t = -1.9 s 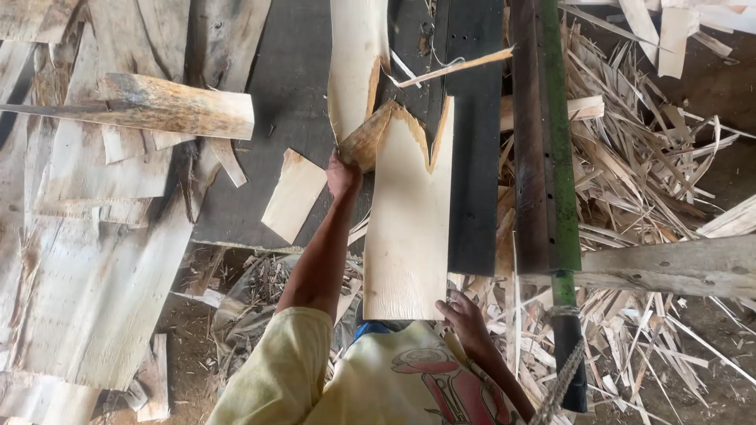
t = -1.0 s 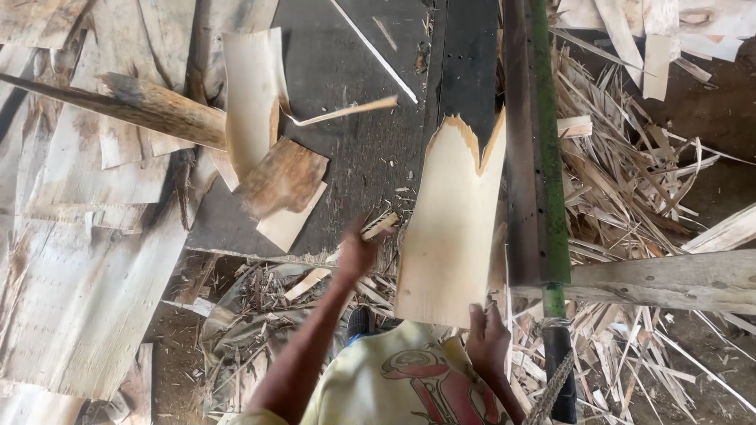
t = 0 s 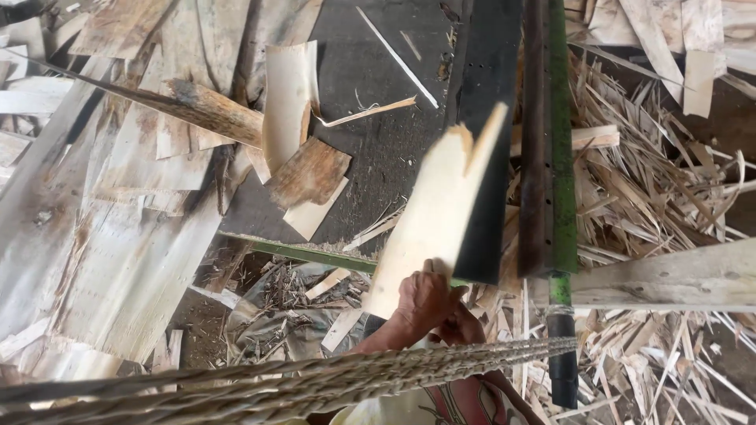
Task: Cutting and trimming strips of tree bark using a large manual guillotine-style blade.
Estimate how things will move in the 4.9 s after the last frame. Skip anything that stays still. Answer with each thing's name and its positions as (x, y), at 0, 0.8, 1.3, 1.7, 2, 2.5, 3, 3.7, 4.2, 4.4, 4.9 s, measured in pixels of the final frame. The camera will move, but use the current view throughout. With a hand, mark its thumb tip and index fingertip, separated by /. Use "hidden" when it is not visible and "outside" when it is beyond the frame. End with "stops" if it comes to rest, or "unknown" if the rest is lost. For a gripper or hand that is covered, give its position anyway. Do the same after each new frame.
pale veneer sheet with forked end: (435, 218) (482, 216) (488, 171) (489, 165) (487, 165) (478, 176) (458, 176) (417, 202) (427, 181) (428, 177) (410, 162)
green guillotine blade with handle: (548, 142) (548, 142) (563, 154) (550, 160) (574, 168) (535, 177) (541, 166) (550, 169) (551, 180) (585, 177) (543, 159)
left hand: (459, 289)/(436, 273) (462, 269)/(452, 253) (469, 222)/(456, 212) (474, 214)/(458, 203) (471, 217)/(456, 206) (460, 215)/(449, 206) (409, 239)/(421, 240) (342, 229)/(345, 225) (354, 151)/(351, 150) (355, 143)/(350, 140) (341, 158)/(333, 159)
right hand: (454, 299)/(438, 309) (504, 300)/(511, 291) (548, 344)/(567, 317) (535, 339)/(557, 313) (570, 343)/(575, 320) (523, 344)/(531, 332) (534, 346)/(547, 331) (541, 355)/(564, 334) (540, 350)/(553, 328) (580, 352)/(592, 325) (523, 330)/(530, 319)

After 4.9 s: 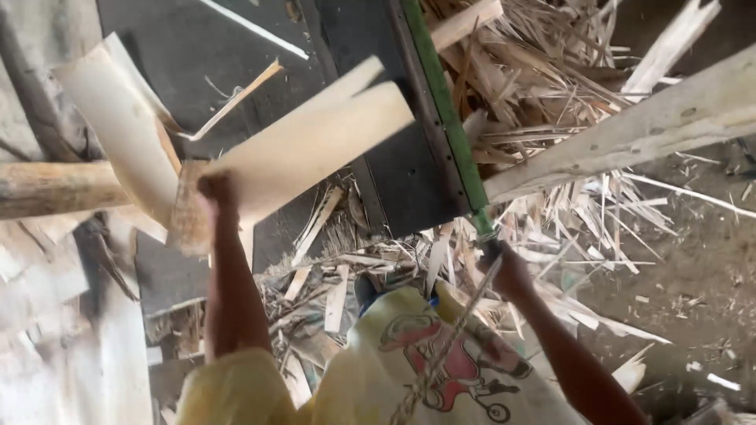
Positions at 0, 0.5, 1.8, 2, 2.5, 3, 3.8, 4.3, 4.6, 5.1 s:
pale veneer sheet with forked end: (307, 144) (348, 167) (322, 290) (372, 207) (405, 145) (400, 120) (404, 120) (380, 135) (355, 150) (344, 201)
green guillotine blade with handle: (435, 94) (448, 99) (464, 90) (464, 90) (464, 90) (456, 96) (450, 99) (449, 101) (448, 110) (412, 63)
left hand: (229, 177)/(222, 180) (296, 232)/(298, 227) (232, 245)/(204, 222) (313, 247)/(312, 220) (411, 208)/(397, 202) (411, 179)/(398, 177) (408, 179)/(394, 179) (403, 195)/(390, 193) (385, 213)/(378, 211) (379, 263)/(368, 253)
right hand: (481, 269)/(484, 253) (494, 272)/(506, 257) (421, 314)/(423, 298) (428, 290)/(430, 290) (555, 251)/(520, 236) (519, 279)/(523, 248) (487, 265)/(493, 246) (502, 272)/(511, 253) stops

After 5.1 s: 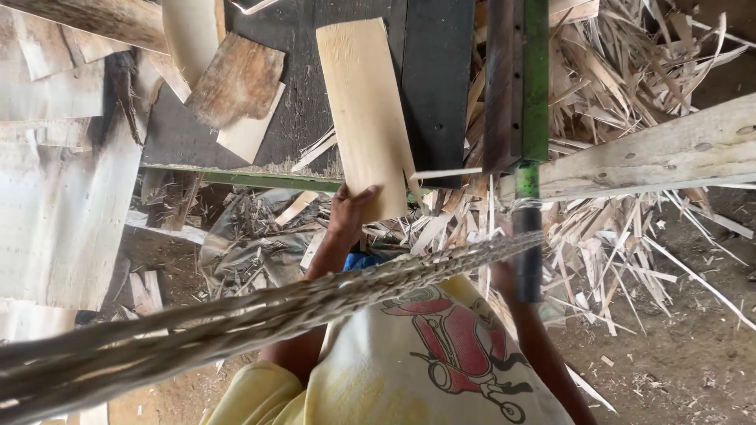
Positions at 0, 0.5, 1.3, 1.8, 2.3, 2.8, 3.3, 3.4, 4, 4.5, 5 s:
pale veneer sheet with forked end: (365, 118) (354, 142) (285, 164) (183, 167) outside hidden hidden hidden hidden hidden hidden
tapered pale veneer sheet: (195, 24) (195, 24) (195, 24) (195, 24) (195, 24) (195, 24) (195, 24) (195, 24) (195, 24) outside (96, 31)
squarish brown bark piece: (236, 80) (236, 80) (236, 80) (236, 80) (236, 80) (236, 80) (236, 80) (236, 80) (236, 80) (245, 129) (253, 177)
left hand: (373, 190)/(367, 180) (342, 218)/(343, 212) (286, 267)/(288, 252) (155, 175)/(161, 164) (183, 190)/(199, 175) (161, 202)/(172, 193) (110, 237)/(69, 226) (117, 234)/(75, 218) (107, 230)/(93, 215) (118, 192)/(119, 179) (133, 68)/(176, 70)
right hand: (489, 244)/(498, 225) (409, 231)/(411, 225) (349, 261)/(335, 250) (247, 273)/(255, 257) (326, 73)/(333, 69) (228, 226)/(227, 219) (202, 244)/(206, 238) (198, 235)/(202, 229) (193, 135)/(197, 97) (213, 98)/(214, 76) (251, 181)/(264, 154)

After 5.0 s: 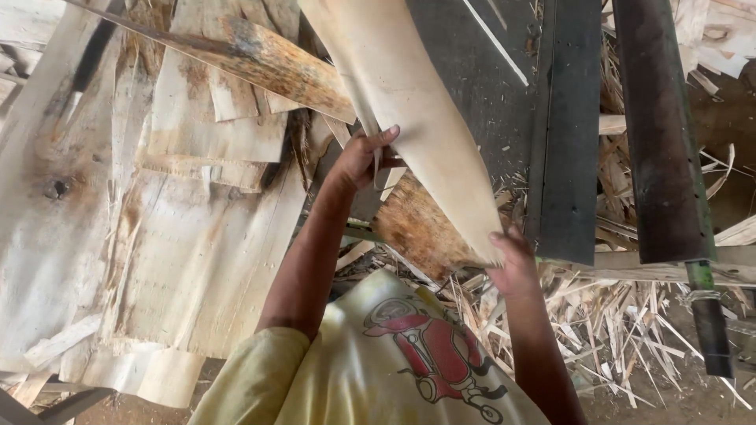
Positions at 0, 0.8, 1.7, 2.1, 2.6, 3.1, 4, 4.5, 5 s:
tapered pale veneer sheet: (408, 100) (298, 142) (422, 205) (431, 210) (515, 223) (560, 239) (572, 161) (562, 152) (558, 148)
squarish brown bark piece: (423, 228) (471, 177) (435, 146) stops
green guillotine blade with handle: (661, 124) (661, 124) (661, 124) (661, 124) (661, 124) (661, 124) (693, 136) (697, 139) (609, 145)
left hand: (397, 130)/(401, 131) (323, 175)/(326, 171) (334, 235)/(358, 231) (335, 263)/(339, 254) (477, 283)/(477, 274) (520, 336)/(522, 320) (553, 210)/(538, 206) (541, 199)/(527, 197) (541, 203)/(527, 196)
right hand: (493, 237)/(487, 212) (501, 222)/(508, 205) (496, 280)/(499, 278) (516, 254)/(521, 247) (496, 276)/(489, 271) (550, 291)/(551, 271) (669, 317)/(674, 288) (687, 309)/(686, 283) (574, 301)/(586, 287)

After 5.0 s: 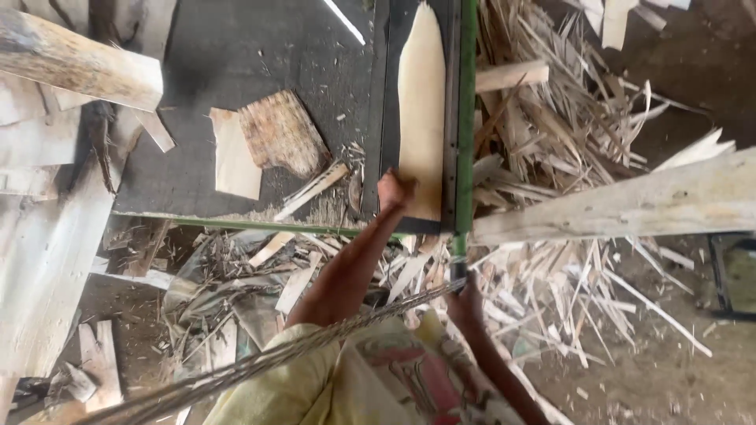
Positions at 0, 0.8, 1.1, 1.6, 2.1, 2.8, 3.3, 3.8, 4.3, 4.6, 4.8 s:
tapered pale veneer sheet: (422, 116) (384, 116) (373, 66) (426, 127) (425, 115) (418, 110) (404, 109) (392, 101) (391, 127) (401, 140) (378, 135)
green guillotine blade with handle: (462, 106) (478, 97) (484, 89) (484, 94) (473, 100) (459, 107) (457, 109) (457, 106) (474, 112) (469, 115) (465, 119)
left hand: (415, 179)/(401, 173) (406, 203)/(381, 166) (374, 189)/(364, 162) (403, 197)/(389, 169) (405, 184)/(400, 152) (403, 182)/(394, 157) (401, 196)/(391, 179) (387, 179)/(376, 165) (378, 206)/(378, 195) (389, 215)/(386, 210) (380, 213)/(374, 207)
right hand: (444, 284)/(459, 268) (473, 294)/(484, 273) (472, 301)/(483, 281) (475, 303)/(495, 273) (472, 294)/(492, 264) (451, 283)/(460, 265) (455, 287)/(467, 265) (458, 292)/(473, 269) (476, 301)/(489, 275) (471, 298)/(484, 275) (464, 296)/(477, 278)

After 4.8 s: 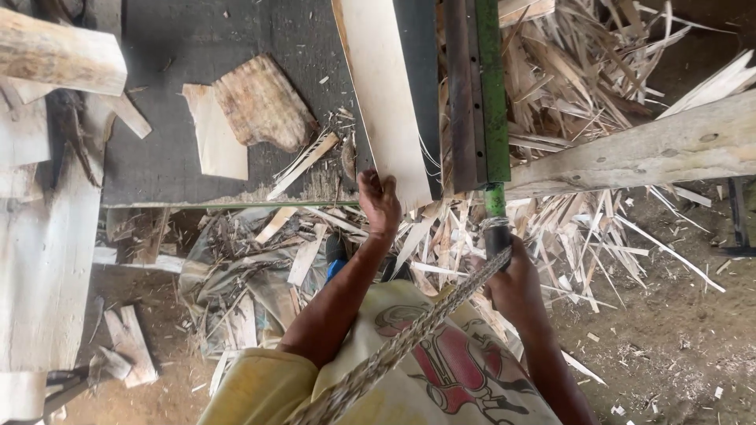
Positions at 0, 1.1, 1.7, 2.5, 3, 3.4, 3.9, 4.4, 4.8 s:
tapered pale veneer sheet: (384, 94) (382, 117) (342, 136) (357, 99) (378, 108) (388, 117) (359, 132) (259, 243) (188, 251)
green guillotine blade with handle: (477, 71) (490, 77) (486, 72) (469, 75) (483, 59) (480, 58) (482, 47) stops
left hand: (389, 178)/(383, 173) (360, 190)/(358, 186) (269, 134)/(275, 130) (284, 93)/(287, 84) (336, 154)/(338, 144) (366, 186)/(365, 172) (369, 222)/(368, 211) (242, 260)/(245, 251) (130, 251)/(141, 245)
right hand: (477, 259)/(491, 240) (461, 288)/(463, 287) (489, 274)/(505, 229) (475, 254)/(483, 241) (485, 261)/(502, 234) (485, 264)/(491, 248) (449, 275)/(443, 257) (360, 286)/(357, 281) (287, 308)/(283, 300)

